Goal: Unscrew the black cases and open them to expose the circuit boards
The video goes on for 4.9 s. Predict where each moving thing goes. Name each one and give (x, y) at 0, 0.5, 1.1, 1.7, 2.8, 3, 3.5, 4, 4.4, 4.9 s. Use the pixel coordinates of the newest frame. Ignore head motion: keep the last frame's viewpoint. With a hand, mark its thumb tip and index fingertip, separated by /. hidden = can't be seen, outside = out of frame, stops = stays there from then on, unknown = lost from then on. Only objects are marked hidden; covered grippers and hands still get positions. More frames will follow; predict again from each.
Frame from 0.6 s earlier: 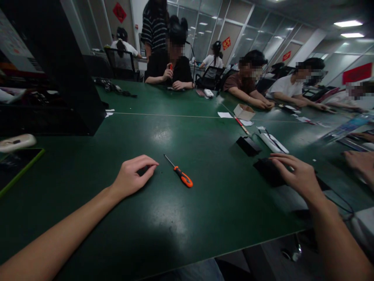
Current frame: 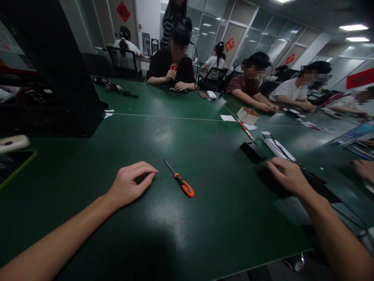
orange and black screwdriver: (181, 180) (181, 180) (181, 180) (176, 176) (183, 144) (181, 147) (183, 149) (183, 150) (181, 149) (176, 157)
black case cover: (272, 175) (280, 180) stops
black case cover: (254, 150) (252, 149) (181, 145) (159, 162) (165, 173) stops
black case base with circuit board: (252, 155) (249, 155) (179, 152) (161, 169) (170, 181) stops
left hand: (154, 175)/(158, 175) (154, 175)/(158, 176) (154, 170)/(155, 156) (157, 168)/(154, 148) (168, 179)/(173, 166) (168, 179)/(172, 166) (168, 179)/(172, 166) (168, 180)/(172, 166) (167, 182)/(172, 165) (167, 182)/(170, 170)
right hand: (265, 163)/(269, 170) (254, 154)/(261, 155) (190, 155)/(188, 153) (178, 182)/(175, 165) (178, 141)/(173, 139) (181, 145)/(171, 143) (181, 151)/(170, 143) (182, 152)/(166, 141) (184, 152)/(167, 142) (172, 156)/(163, 153)

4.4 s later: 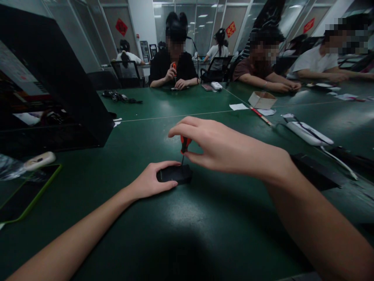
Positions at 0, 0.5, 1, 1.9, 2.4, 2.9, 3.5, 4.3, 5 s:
orange and black screwdriver: (185, 146) (179, 156) (178, 157) (180, 163) hidden hidden (206, 169) (195, 166) (190, 166)
right hand: (189, 149)/(169, 140) (175, 155)/(165, 152) (176, 153)/(166, 153) (183, 162)/(171, 165) unknown

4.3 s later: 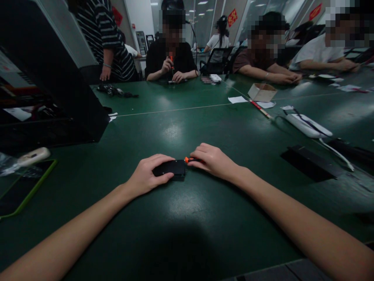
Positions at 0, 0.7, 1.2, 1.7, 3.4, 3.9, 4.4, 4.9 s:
orange and black screwdriver: (189, 160) (185, 159) (187, 156) (186, 160) (184, 171) stops
black case cover: (170, 167) (170, 167) (169, 165) (169, 166) (147, 148) stops
black case base with circuit board: (176, 177) (177, 177) (176, 176) (175, 177) (163, 173) stops
left hand: (173, 174)/(175, 163) (174, 174)/(175, 160) (174, 173)/(171, 161) (173, 174)/(171, 163) (142, 139)/(157, 148) (141, 138)/(156, 148) (152, 144)/(156, 145) (152, 146)/(152, 147)
right hand: (188, 166)/(190, 161) (186, 165)/(181, 160) (188, 161)/(184, 156) (187, 164)/(182, 159) unknown

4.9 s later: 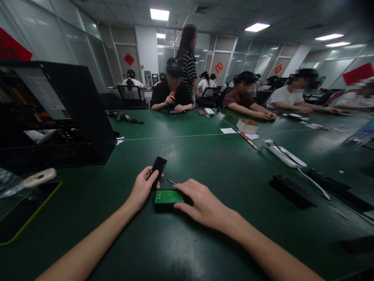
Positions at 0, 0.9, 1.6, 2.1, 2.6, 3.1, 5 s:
black case cover: (294, 189) (294, 189) (294, 189) hidden hidden hidden (264, 193)
black case base with circuit board: (292, 195) (292, 195) (292, 195) hidden hidden hidden (263, 204)
black case cover: (157, 171) (178, 188) (224, 160) (258, 161) (259, 162) hidden (248, 164)
black case base with circuit board: (170, 200) (251, 168) stops
left hand: (161, 170)/(159, 172) (173, 187)/(173, 186) (176, 191)/(180, 184) (175, 190)/(180, 189) stops
right hand: (175, 208)/(171, 190) (224, 160)/(220, 160) (227, 165)/(225, 158) (260, 159)/(264, 158) (260, 159)/(261, 158) unknown

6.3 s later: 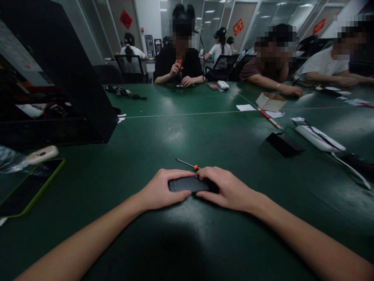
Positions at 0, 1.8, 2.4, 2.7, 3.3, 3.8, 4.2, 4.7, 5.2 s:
orange and black screwdriver: (197, 168) (273, 196) (242, 170) (240, 171) (233, 167) (218, 156) (210, 158) (212, 162) (215, 158)
right hand: (200, 195)/(199, 182) (259, 166)/(264, 165) (235, 154)/(248, 163) (233, 156)/(244, 165) (232, 154)/(241, 162) (220, 157)/(211, 151) (213, 166)/(196, 163) (215, 165)/(194, 160) (207, 162)/(196, 152)

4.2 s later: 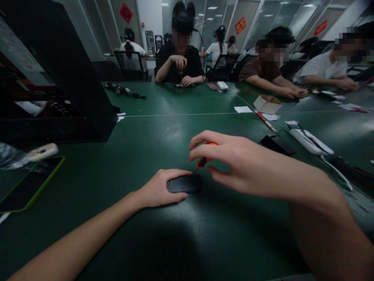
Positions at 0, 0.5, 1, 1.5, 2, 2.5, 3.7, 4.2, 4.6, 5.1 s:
orange and black screwdriver: (203, 162) (203, 165) (207, 160) (200, 171) (197, 173) (199, 178) (200, 180) (210, 188) (238, 174) (228, 174)
right hand: (206, 168)/(191, 166) (208, 167)/(189, 163) (201, 165)/(191, 155) (206, 174)/(185, 167) (205, 176)/(184, 169) (205, 178)/(184, 176) (203, 188)/(181, 177) (200, 181)/(193, 173) (231, 179)/(233, 181) (223, 179)/(224, 184)

